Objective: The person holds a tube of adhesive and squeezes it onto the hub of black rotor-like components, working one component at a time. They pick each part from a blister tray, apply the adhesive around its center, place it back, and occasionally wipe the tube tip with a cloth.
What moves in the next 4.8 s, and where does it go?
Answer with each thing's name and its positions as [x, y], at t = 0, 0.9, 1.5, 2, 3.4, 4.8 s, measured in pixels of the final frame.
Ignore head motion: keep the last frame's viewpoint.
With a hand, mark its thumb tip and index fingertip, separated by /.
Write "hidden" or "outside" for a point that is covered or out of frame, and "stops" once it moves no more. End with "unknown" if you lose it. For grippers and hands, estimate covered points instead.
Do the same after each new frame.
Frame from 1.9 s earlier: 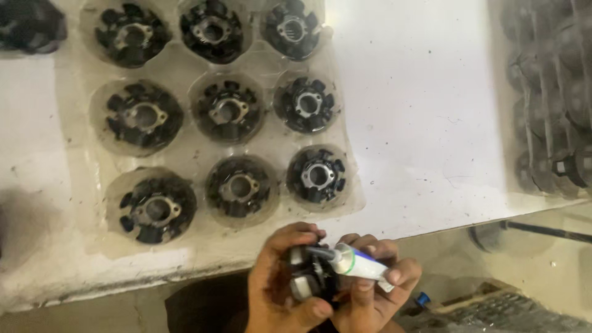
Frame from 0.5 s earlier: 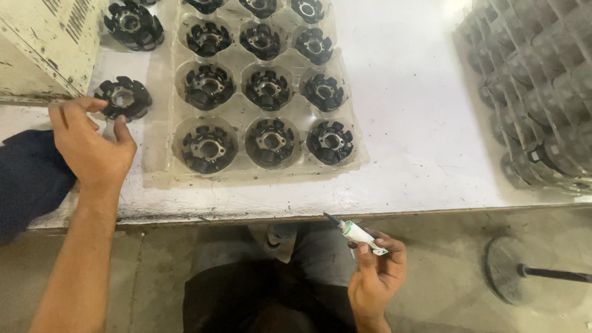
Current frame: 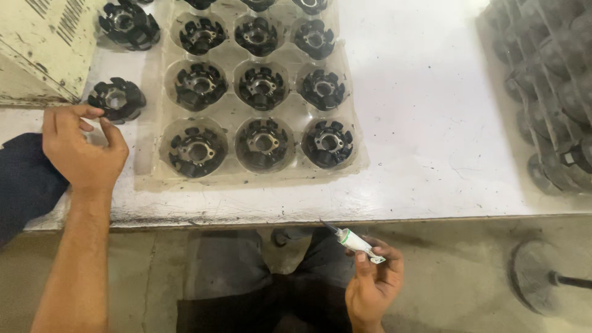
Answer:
white and blue adhesive tube: [355, 242] [409, 200] [396, 192] [395, 188] [404, 200] [348, 284]
black rotor-like component with metal hub: [199, 3] [199, 3] [199, 3] outside [285, 165] [262, 226]
left hand: [95, 133]/[93, 128] [183, 42]/[183, 22] [202, 2]/outside outside [283, 198]/[280, 173] [253, 242]/[275, 204]
right hand: [362, 256]/[376, 250] [416, 213]/[427, 210] [394, 200]/[411, 203] [391, 195]/[406, 198] [407, 212]/[421, 212] [352, 287]/[378, 302]

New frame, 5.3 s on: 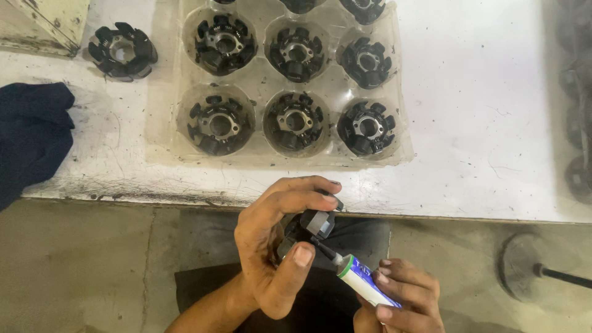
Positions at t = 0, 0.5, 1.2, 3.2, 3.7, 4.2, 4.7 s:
white and blue adhesive tube: [364, 281] [365, 281] [373, 286] [416, 183] [408, 186] [408, 175] [424, 183]
black rotor-like component with metal hub: [308, 231] [309, 221] [300, 221] outside outside stops
black rotor-like component with metal hub: [298, 4] [298, 4] [298, 4] [298, 4] [298, 4] outside outside
left hand: [310, 245]/[325, 204] [306, 228]/[325, 196] [258, 213]/[295, 181] outside outside outside outside
right hand: [357, 287]/[383, 302] [364, 287]/[383, 301] [376, 287]/[401, 308] [418, 192]/[437, 200] [408, 195]/[426, 202] [405, 186]/[423, 189] [426, 194]/[442, 198]

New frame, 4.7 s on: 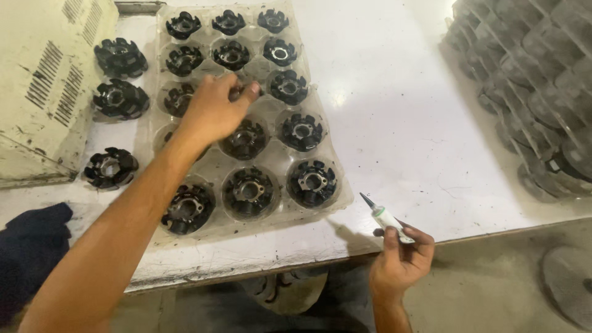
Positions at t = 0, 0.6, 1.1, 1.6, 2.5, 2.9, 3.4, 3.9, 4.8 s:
white and blue adhesive tube: [388, 221] [368, 218] [385, 242] [361, 309] [344, 323] [349, 326] [362, 323] [362, 328] [399, 259]
black rotor-like component with metal hub: [239, 91] [292, 279] [262, 261] [241, 279] [254, 277] [255, 275] [263, 281] [269, 282] [214, 218]
left hand: [258, 91]/[241, 93] [317, 318]/[277, 261] [236, 262]/[266, 213] [248, 290]/[262, 254] [265, 283]/[277, 255] [261, 282]/[274, 255] [241, 279]/[267, 248] [246, 275]/[274, 252] [177, 198]/[216, 188]
right hand: [392, 231]/[407, 232] [378, 233]/[382, 221] [397, 231]/[390, 220] [362, 313]/[382, 324] [344, 323]/outside [349, 324]/outside [355, 315]/[375, 328] [356, 315]/outside [404, 266]/[424, 274]

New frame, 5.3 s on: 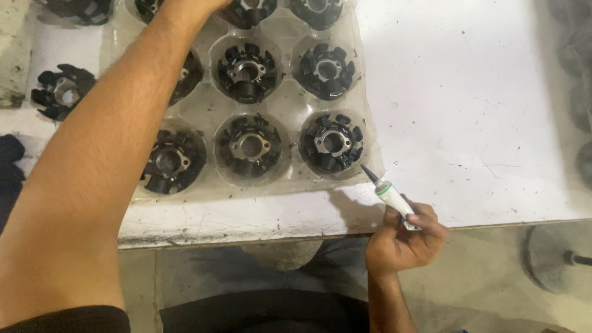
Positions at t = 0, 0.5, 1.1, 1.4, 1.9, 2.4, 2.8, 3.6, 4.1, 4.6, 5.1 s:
white and blue adhesive tube: [395, 201] [386, 211] [395, 205] [361, 244] [302, 294] [299, 279] [305, 284] [324, 289] [314, 297] [319, 301] [325, 300]
black rotor-like component with metal hub: [222, 59] [241, 1] stops
black rotor-like component with metal hub: hidden hidden [247, 153] [251, 226] [213, 236] [204, 262] [205, 270] [213, 271] [223, 278] [230, 274] [230, 270]
right hand: [394, 206]/[414, 216] [387, 216]/[407, 230] [393, 211]/[414, 219] [362, 258]/[384, 253] [299, 302]/[329, 304] [303, 292]/[324, 275] [305, 299]/[330, 281] [322, 292]/[349, 297] [315, 297]/[333, 320] [326, 305]/[334, 324] [329, 301]/[345, 320]

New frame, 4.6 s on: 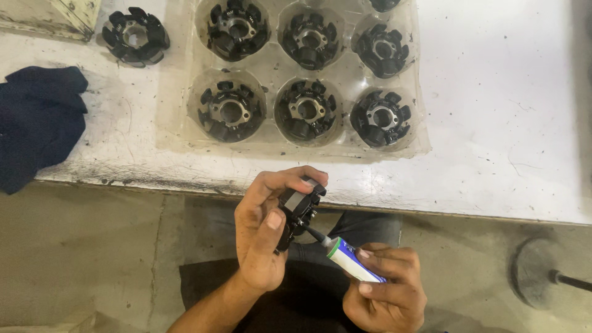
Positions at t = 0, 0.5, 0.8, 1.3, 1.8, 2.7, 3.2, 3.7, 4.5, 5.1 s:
white and blue adhesive tube: [352, 262] [358, 261] [371, 266] [369, 268] [365, 266] [428, 181] [423, 185] [408, 200] [409, 180] [435, 182]
black rotor-like component with metal hub: [296, 213] [295, 210] [304, 218] [303, 216] [303, 214] [256, 187] outside outside outside outside
left hand: [278, 214]/[304, 187] [262, 207]/[288, 177] [271, 207]/[299, 181] [271, 200]/[303, 186] [270, 197]/[303, 184] [215, 166]/[252, 149] outside outside outside outside
right hand: [354, 268]/[369, 280] [358, 263]/[380, 276] [367, 260]/[394, 283] [367, 262]/[390, 286] [364, 266]/[385, 286] [430, 184]/[435, 190] [421, 188]/[434, 203] [410, 200]/[423, 214] [405, 185]/[421, 194] [438, 191]/[449, 196]

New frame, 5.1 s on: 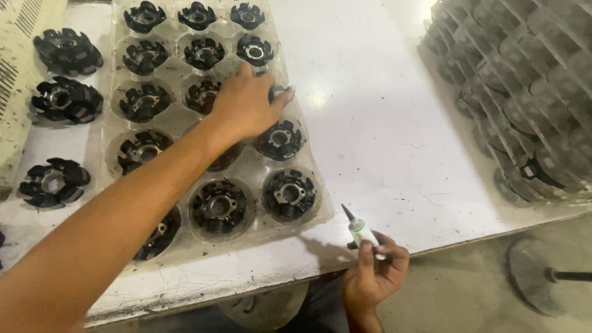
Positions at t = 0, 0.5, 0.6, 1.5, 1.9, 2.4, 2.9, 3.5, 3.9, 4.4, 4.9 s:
white and blue adhesive tube: [364, 237] [316, 244] [307, 261] outside outside outside outside outside outside outside outside
black rotor-like component with metal hub: [271, 93] [259, 300] [262, 316] outside outside [211, 332] [217, 329] [209, 331] [236, 330] [233, 328] outside
left hand: [290, 100]/[267, 93] outside/[254, 296] outside/[271, 317] outside/[200, 327] outside/[199, 320] outside/[215, 314] outside/[218, 310] outside/[195, 292] [196, 327]/[228, 286] [194, 326]/[227, 290] [155, 327]/[203, 285]
right hand: [369, 245]/[381, 247] [328, 254]/[339, 254] [315, 271]/[328, 265] outside outside outside outside outside outside outside outside

